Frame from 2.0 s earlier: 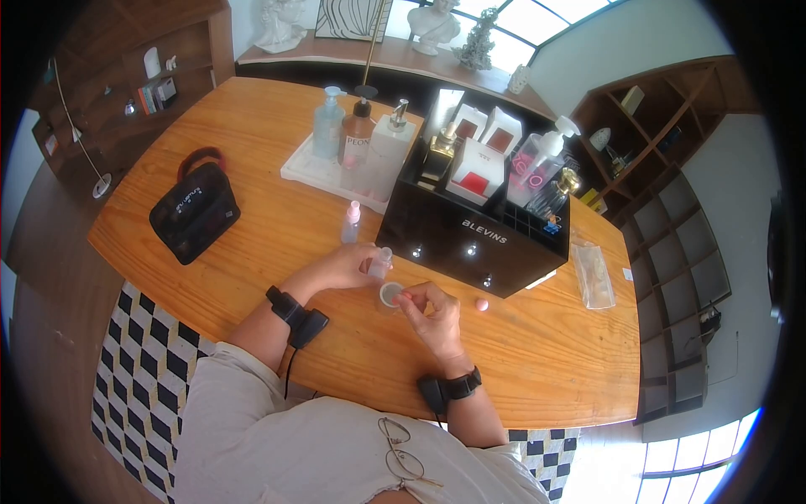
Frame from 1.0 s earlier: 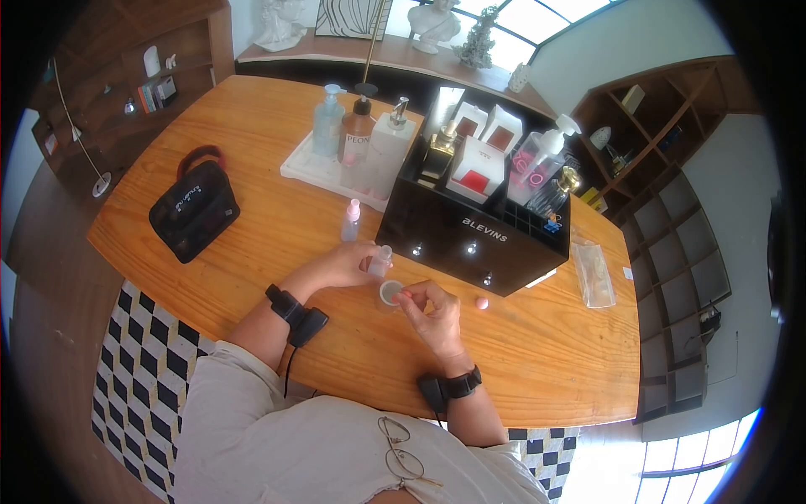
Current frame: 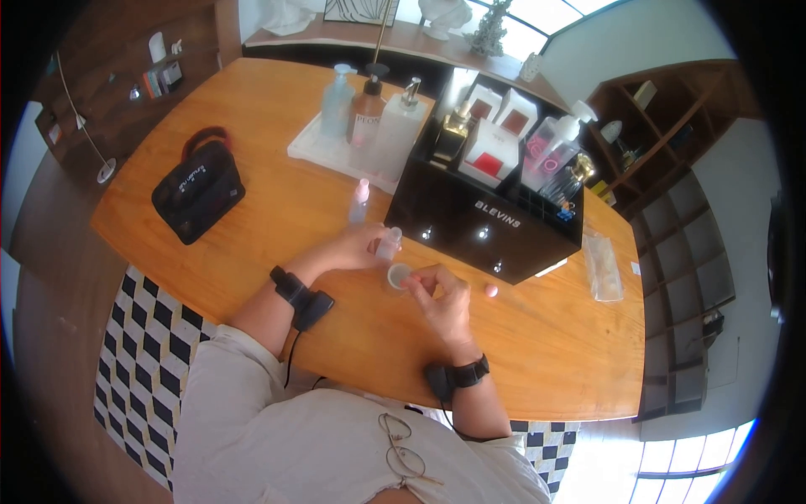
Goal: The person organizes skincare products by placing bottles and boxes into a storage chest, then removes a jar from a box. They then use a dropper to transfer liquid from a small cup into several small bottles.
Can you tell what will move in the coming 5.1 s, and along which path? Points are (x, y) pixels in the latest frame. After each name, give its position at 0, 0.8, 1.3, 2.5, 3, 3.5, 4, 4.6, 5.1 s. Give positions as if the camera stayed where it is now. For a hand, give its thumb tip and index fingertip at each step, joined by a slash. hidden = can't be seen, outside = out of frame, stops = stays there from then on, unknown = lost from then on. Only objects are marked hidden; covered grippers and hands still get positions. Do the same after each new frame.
small clear bottle: (389, 244) (390, 243) (391, 245) (390, 244) (393, 240) (396, 228) (397, 228) (394, 221) (397, 231)
pink bottle cap: (491, 290) (491, 290) (491, 290) (491, 290) (491, 290) (491, 290) (491, 290) (490, 289) (440, 233)
left hand: (393, 267)/(396, 249) (390, 265)/(398, 248) (390, 265)/(400, 250) (393, 268)/(400, 250) (395, 264)/(400, 243) (402, 255)/(395, 239) (402, 254)/(401, 233) (400, 231)/(407, 220) (403, 249)/(402, 225)
right hand: (408, 279)/(416, 278) (414, 276)/(423, 277) (415, 275)/(426, 276) (422, 273)/(432, 273) (422, 271)/(432, 270) (491, 279)/(501, 275) (489, 302)/(493, 287) (490, 288)/(495, 286) (438, 239)/(445, 227)

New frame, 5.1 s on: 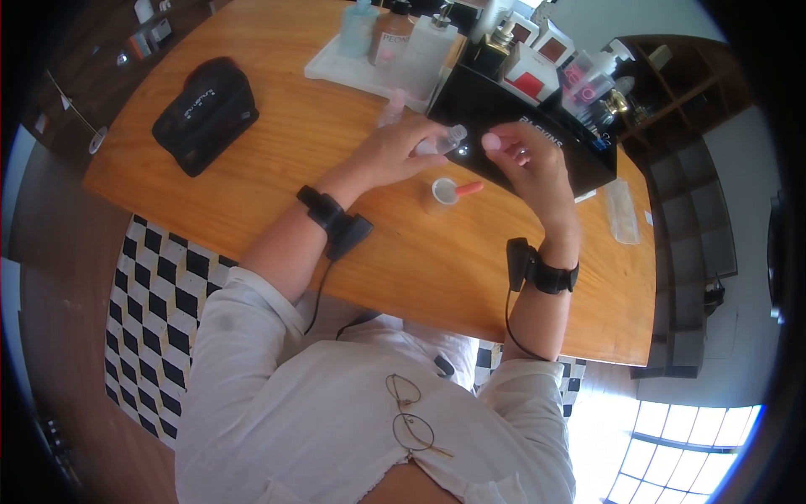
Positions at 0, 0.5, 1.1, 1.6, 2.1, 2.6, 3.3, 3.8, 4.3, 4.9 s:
pink bottle cap: (491, 142) (471, 137) (468, 138) (467, 140) (467, 134) (468, 141) stops
right hand: (491, 148)/(497, 136) (476, 146)/(477, 130) (472, 147)/(478, 132) (470, 143)/(477, 138) (468, 135)/(481, 135) (467, 142)/(483, 138) stops

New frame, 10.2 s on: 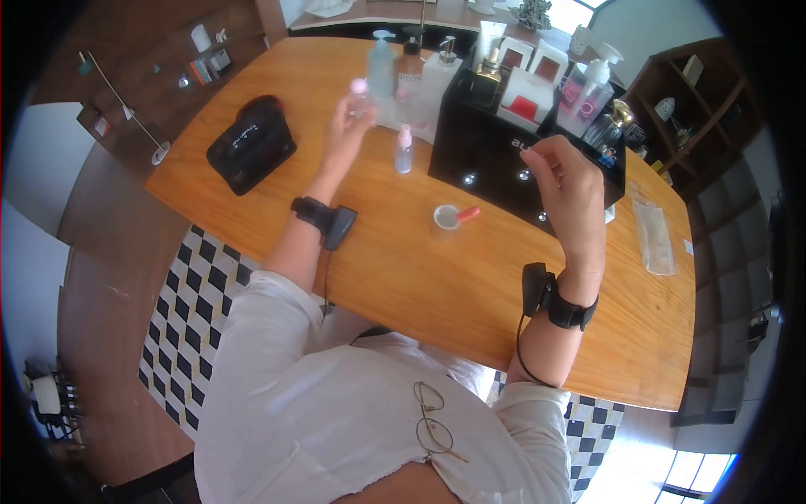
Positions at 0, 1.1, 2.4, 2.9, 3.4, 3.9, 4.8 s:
small clear bottle: (356, 107) (377, 105) (379, 96) (389, 104) stops
pink bottle cap: (359, 87) hidden (379, 84) (389, 90) stops
small bottle with pink nozzle cap: (403, 150) (403, 150) (403, 150) (403, 150) (403, 150) (406, 149) (424, 204)
left hand: (373, 113)/(366, 102) (386, 116)/(377, 97) (389, 103)/(382, 93) (377, 107)/(371, 86) (382, 144)/(388, 122) (407, 170)/(409, 150) (415, 224)/(422, 204)
right hand: (526, 154)/(539, 155) (532, 163)/(541, 161) (511, 224)/(513, 226) (506, 226)/(508, 226) (495, 230)/(499, 222) (465, 215)/(475, 201) (472, 218)/(480, 214)

